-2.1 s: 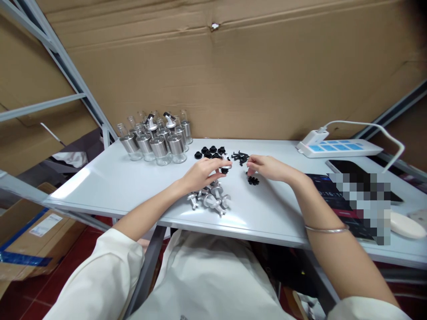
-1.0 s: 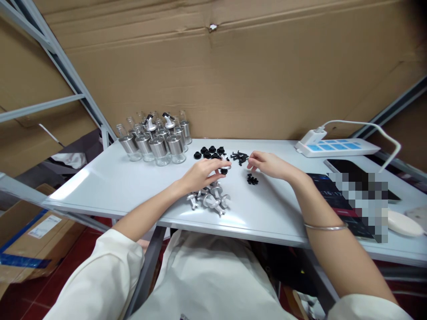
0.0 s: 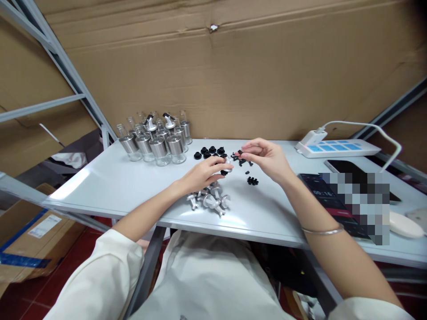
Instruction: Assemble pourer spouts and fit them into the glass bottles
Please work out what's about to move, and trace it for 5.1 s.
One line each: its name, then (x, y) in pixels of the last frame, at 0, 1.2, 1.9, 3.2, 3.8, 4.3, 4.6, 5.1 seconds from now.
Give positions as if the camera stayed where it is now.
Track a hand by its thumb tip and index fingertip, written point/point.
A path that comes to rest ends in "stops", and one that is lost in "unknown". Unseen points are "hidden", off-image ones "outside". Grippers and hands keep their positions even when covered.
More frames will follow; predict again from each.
small black spout cap: (247, 172) (247, 172) (247, 172) (249, 171) (235, 158) hidden hidden hidden
left hand: (223, 176)/(232, 169) (223, 176)/(232, 170) (223, 174)/(230, 166) (223, 174)/(230, 166) (223, 175)/(231, 167) (222, 174)/(228, 162) stops
right hand: (241, 155)/(242, 151) (236, 157)/(230, 157) (252, 161)/(245, 163) (253, 170)/(247, 172) (236, 158)/(238, 171) (229, 171)/(226, 155) (229, 170)/(226, 158) (230, 167)/(227, 168)

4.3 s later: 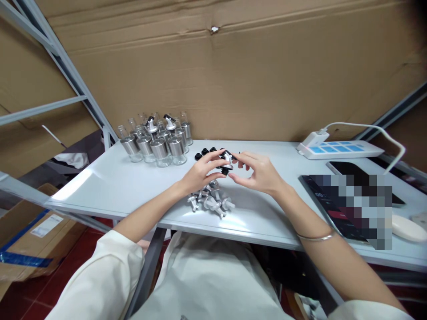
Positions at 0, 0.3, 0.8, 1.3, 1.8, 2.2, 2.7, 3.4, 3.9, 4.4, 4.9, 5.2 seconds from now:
white and black pourer spout: (227, 164) (226, 163) (227, 163) (228, 165) (229, 165) (229, 164) (228, 163) (227, 164) (227, 163) (227, 163) (226, 162) (239, 148)
left hand: (222, 176)/(228, 164) (222, 176)/(228, 165) (224, 177)/(228, 164) (222, 176)/(231, 169) (222, 177)/(232, 170) (223, 176)/(232, 167) (223, 177)/(229, 164) (224, 177)/(227, 164) (224, 176)/(226, 163) (225, 177)/(229, 166) (222, 176)/(229, 161) (188, 143)/(187, 130)
right hand: (230, 172)/(227, 157) (229, 172)/(226, 159) (231, 169)/(227, 170) (233, 161)/(234, 165) (234, 161)/(231, 157) (233, 162)/(229, 155) (230, 174)/(226, 156) (231, 170)/(226, 157) (230, 170)/(225, 158) (229, 169)/(225, 167) (228, 167)/(224, 166) (239, 152)/(234, 152)

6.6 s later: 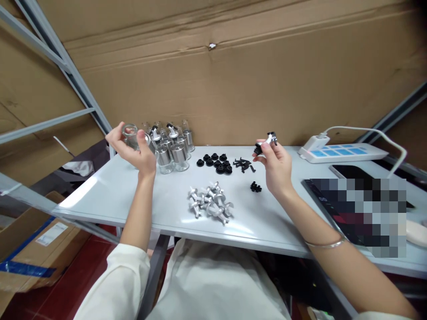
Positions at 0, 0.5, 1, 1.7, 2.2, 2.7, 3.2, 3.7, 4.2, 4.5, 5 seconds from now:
white and black pourer spout: (266, 143) (273, 141) (275, 139) (262, 145) (253, 152) (251, 153) (250, 156) (248, 158) (249, 159) (248, 159) (245, 150)
glass bottle with steel sleeve: (135, 145) (241, 168) (244, 185) (240, 186) (240, 187) (239, 187) (240, 187) (240, 188) (241, 189) (242, 189) (241, 179)
left hand: (140, 132)/(124, 124) (244, 151)/(242, 138) (254, 168)/(250, 159) (256, 170)/(254, 157) (256, 171)/(258, 162) (257, 171)/(253, 168) (257, 171)/(255, 168) (256, 171)/(253, 172) (256, 173)/(255, 173) (257, 174)/(254, 172) (257, 162)/(253, 158)
right hand: (261, 143)/(257, 143) (273, 140)/(264, 142) (274, 138)/(267, 140) (267, 151)/(250, 144) (256, 157)/(245, 151) (252, 158)/(244, 153) (251, 162)/(244, 156) (251, 164)/(244, 159) (251, 165)/(246, 161) (251, 167)/(248, 162) (260, 153)/(246, 146)

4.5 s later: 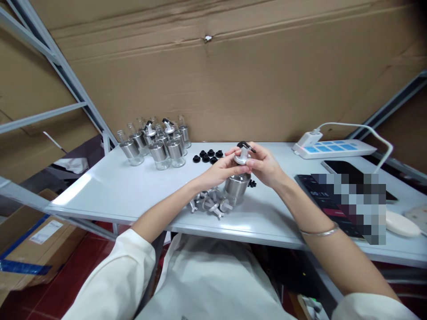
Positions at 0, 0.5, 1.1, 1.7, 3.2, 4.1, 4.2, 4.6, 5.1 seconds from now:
white and black pourer spout: (243, 155) (240, 145) (130, 131) stops
glass bottle with steel sleeve: (236, 184) (236, 174) (143, 156) (143, 151) stops
white pourer spout body: hidden hidden hidden hidden (215, 182) (217, 181) (216, 178) (220, 169) (221, 168)
left hand: (251, 169)/(249, 167) (251, 157)/(248, 154) (144, 137)/(139, 136) (141, 136)/(135, 135) (213, 186)/(217, 179) (213, 184)/(215, 179) (214, 181)/(216, 175) (218, 174)/(218, 167) (221, 177)/(220, 168)
right hand: (245, 162)/(243, 157) (254, 149)/(241, 141) (244, 151)/(233, 147) (239, 154)/(227, 153) (222, 185)/(217, 182) (224, 181)/(219, 181) (224, 180)/(219, 181) (223, 173)/(225, 173) (224, 167)/(227, 170)

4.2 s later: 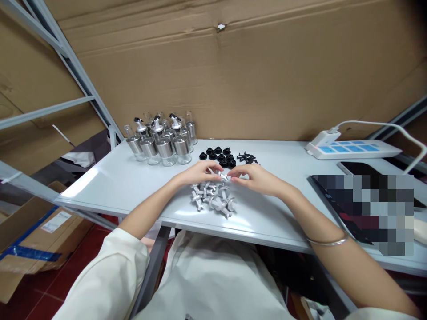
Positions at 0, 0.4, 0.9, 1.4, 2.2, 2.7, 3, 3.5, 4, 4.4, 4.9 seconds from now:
white pourer spout body: (224, 176) (229, 167) (230, 166) (235, 166) (234, 168) (233, 169) (233, 169) (233, 174) stops
small black spout cap: hidden hidden hidden hidden hidden hidden hidden hidden hidden (256, 177) (253, 159)
left hand: (222, 179)/(223, 173) (227, 172)/(227, 165) (230, 175)/(229, 166) (232, 181)/(235, 165) (234, 184)/(238, 172) (232, 184)/(238, 173) (233, 185)/(239, 174) stops
right hand: (232, 178)/(227, 179) (232, 170)/(234, 171) (233, 165)/(236, 168) (238, 161)/(237, 161) (236, 163)/(234, 163) (236, 163)/(233, 164) (236, 164)/(233, 164) (256, 157)/(250, 159) (269, 176)/(256, 180) (266, 176)/(256, 180) (255, 162)/(256, 162)

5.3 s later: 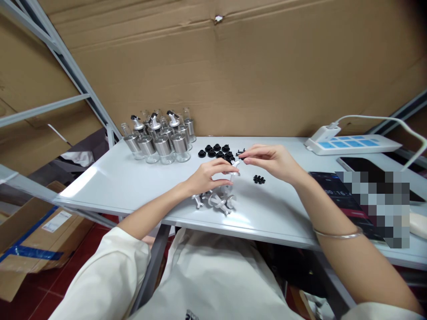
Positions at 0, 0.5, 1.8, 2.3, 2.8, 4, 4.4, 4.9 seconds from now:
white pourer spout body: (235, 170) (236, 168) (237, 168) (237, 168) (236, 165) (233, 164) (234, 165) (247, 152)
left hand: (233, 185)/(239, 173) (233, 183)/(240, 172) (233, 182)/(241, 172) (233, 184)/(243, 174) (231, 179)/(240, 167) (229, 176)/(236, 164) (230, 180)/(230, 164) (217, 162)/(221, 155)
right hand: (243, 161)/(239, 159) (242, 163)/(241, 159) (241, 163)/(240, 160) (240, 162)/(243, 166) (246, 154)/(236, 154) (241, 156)/(234, 154) (235, 162)/(235, 164) (249, 147)/(249, 150)

